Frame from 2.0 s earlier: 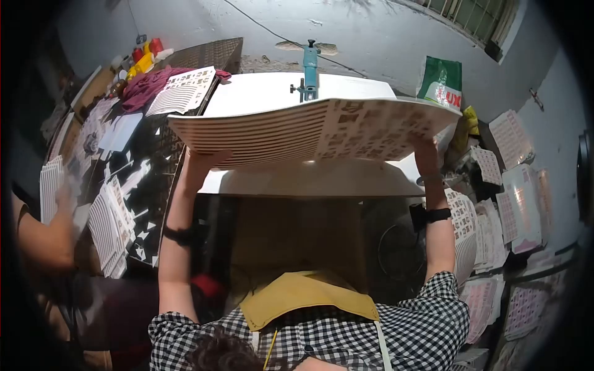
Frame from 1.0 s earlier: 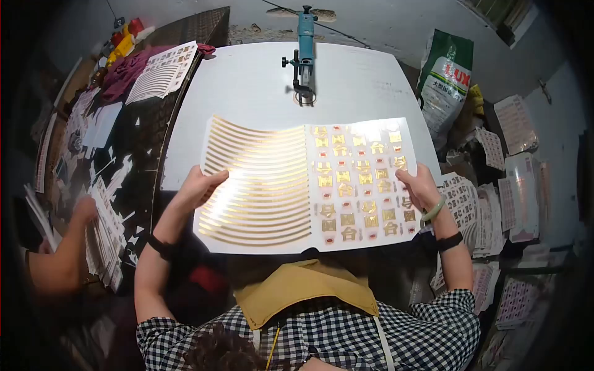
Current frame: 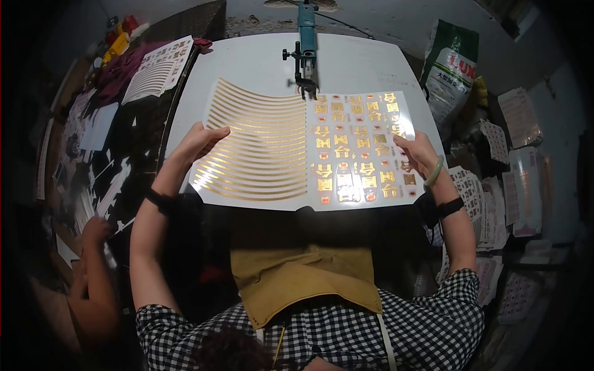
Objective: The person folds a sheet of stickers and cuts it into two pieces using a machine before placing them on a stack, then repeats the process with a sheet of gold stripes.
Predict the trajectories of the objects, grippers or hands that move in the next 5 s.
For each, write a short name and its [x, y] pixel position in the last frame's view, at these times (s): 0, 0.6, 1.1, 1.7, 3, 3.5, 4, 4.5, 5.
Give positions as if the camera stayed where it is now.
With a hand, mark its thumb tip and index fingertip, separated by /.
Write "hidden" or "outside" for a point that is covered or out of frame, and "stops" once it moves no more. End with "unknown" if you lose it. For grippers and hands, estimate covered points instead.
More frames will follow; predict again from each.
gold striped sheet: [257, 147] [255, 143] [256, 143] [256, 142] [254, 132] [255, 128] [256, 124] [258, 119] [258, 115]
gold character sticker sheet: [360, 148] [357, 145] [358, 146] [357, 144] [354, 141] [353, 137] [354, 133] [354, 130] [353, 124]
left hand: [226, 129]/[230, 130] [226, 127]/[229, 127] [226, 127]/[229, 127] [226, 125]/[229, 128] [226, 116]/[227, 118] [227, 113]/[228, 116] [229, 109]/[229, 112] [232, 104]/[232, 107] [233, 100]/[233, 104]
right hand: [395, 138]/[393, 134] [392, 134]/[390, 132] [394, 136]/[392, 133] [393, 134]/[391, 133] [388, 134]/[388, 133] [388, 129]/[388, 128] [389, 127]/[387, 125] [388, 123]/[387, 122] [387, 118]/[387, 116]

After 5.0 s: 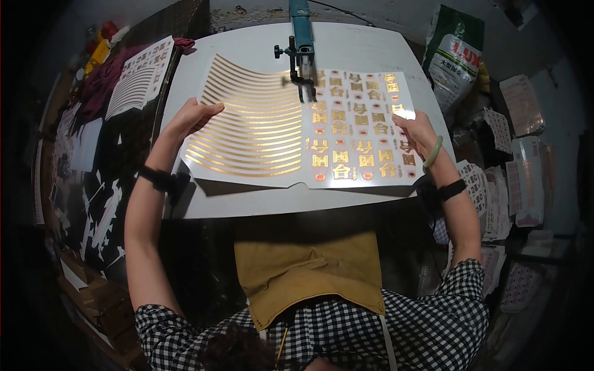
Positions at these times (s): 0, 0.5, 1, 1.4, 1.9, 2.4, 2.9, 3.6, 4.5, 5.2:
gold striped sheet: [251, 122] [251, 116] [252, 111] [253, 107] [253, 101] [253, 97] [254, 90] [254, 82] [254, 72] [254, 66]
gold character sticker sheet: [357, 126] [357, 121] [358, 115] [357, 111] [356, 105] [356, 102] [354, 95] [353, 89] [352, 80] [351, 72]
left hand: [221, 105]/[222, 109] [222, 101]/[222, 105] [223, 96]/[223, 100] [225, 92]/[224, 96] [225, 88]/[223, 92] [227, 82]/[225, 87] [228, 76]/[227, 80] [230, 70]/[227, 73] [232, 60]/[230, 65] [232, 56]/[230, 59]
right hand: [394, 117]/[393, 114] [393, 112]/[391, 109] [392, 107]/[391, 104] [391, 103]/[390, 101] [390, 98]/[389, 96] unknown

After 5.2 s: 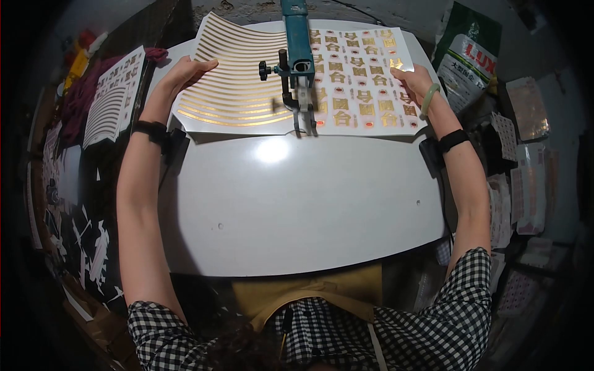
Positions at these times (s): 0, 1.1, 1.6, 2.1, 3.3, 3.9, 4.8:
gold striped sheet: [243, 73] [64, 148] [77, 222] [151, 214] [258, 165] [272, 178] [273, 166]
gold character sticker sheet: [359, 80] [395, 20] [138, 185] [141, 168] stops
left hand: [217, 63]/[216, 65] [35, 152]/[39, 139] [62, 252]/[63, 242] [140, 215]/[136, 202] [218, 161]/[220, 159] [237, 157]/[243, 158] [236, 147]/[242, 151]
right hand: [391, 71]/[391, 68] [452, 38]/[452, 29] [143, 172]/[149, 162] [150, 210]/[130, 180] [304, 157]/[305, 147] [306, 160]/[302, 150] [306, 142]/[303, 138]

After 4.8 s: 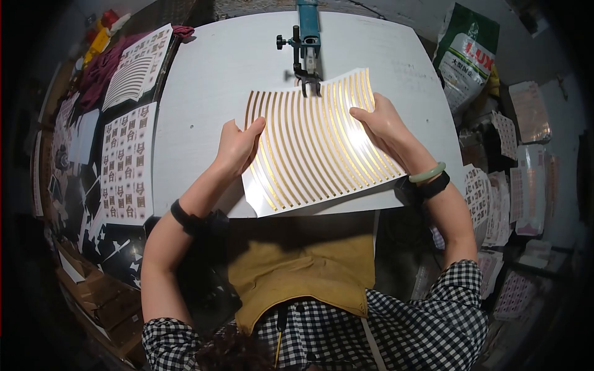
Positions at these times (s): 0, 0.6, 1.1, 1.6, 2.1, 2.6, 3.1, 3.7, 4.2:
gold striped sheet: [314, 144] [313, 139] [313, 135] [312, 130] [311, 126] [310, 122] [308, 118] [307, 113] [305, 107]
left hand: [261, 118]/[266, 126] [260, 115]/[266, 123] [260, 111]/[266, 119] [260, 105]/[265, 113] [260, 101]/[264, 107] [261, 98]/[266, 103] [260, 93]/[263, 99] [260, 87]/[262, 94] [261, 82]/[262, 91]
right hand: [358, 111]/[351, 107] [356, 105]/[354, 100] [354, 101]/[354, 96] [353, 99]/[355, 93] [351, 93]/[353, 89] [351, 89]/[353, 85] [349, 86]/[352, 83] [348, 83]/[351, 81] [348, 81]/[352, 79]

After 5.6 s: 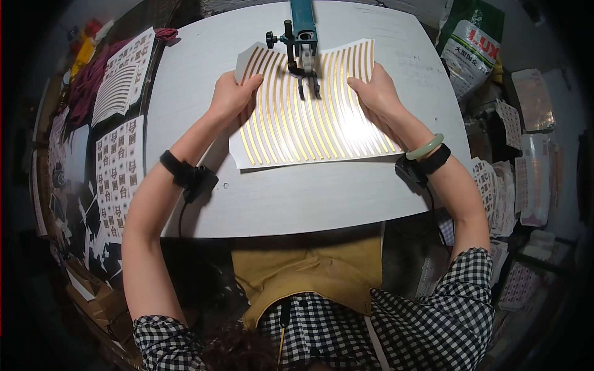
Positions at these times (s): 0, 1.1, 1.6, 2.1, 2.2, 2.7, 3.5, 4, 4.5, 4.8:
gold striped sheet: [309, 106] [308, 96] [307, 90] [306, 86] [306, 85] [307, 82] [307, 76] [308, 74] stops
left hand: [258, 78]/[255, 86] [262, 64]/[256, 74] [263, 60]/[256, 71] [261, 56]/[255, 67] [261, 55]/[255, 67] [264, 51]/[259, 60] [268, 44]/[259, 53] [266, 42]/[259, 48] [265, 39]/[259, 44] [265, 38]/[259, 42]
right hand: [354, 81]/[361, 78] [355, 74]/[367, 72] [355, 67]/[366, 64] [352, 63]/[365, 60] [351, 63]/[365, 59] [353, 61]/[365, 59] [353, 59]/[368, 60] [355, 58]/[369, 59] stops

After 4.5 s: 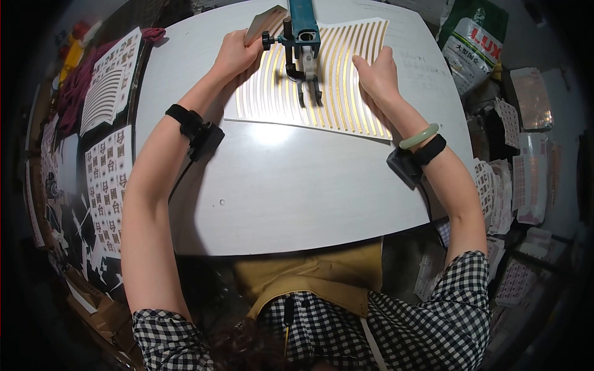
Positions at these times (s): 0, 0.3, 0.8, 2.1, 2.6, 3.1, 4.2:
gold striped sheet: [308, 75] [309, 73] [309, 69] [310, 63] [309, 61] [310, 58] [310, 54]
left hand: [261, 39]/[253, 44] [261, 38]/[253, 41] [261, 36]/[254, 39] [270, 27]/[258, 36] [270, 25]/[260, 33] [273, 23]/[260, 31] [275, 22]/[261, 32]
right hand: [359, 59]/[373, 58] [359, 58]/[374, 56] [359, 54]/[374, 53] [356, 48]/[373, 46] [356, 46]/[372, 44] [358, 45]/[372, 44] [359, 42]/[376, 41]

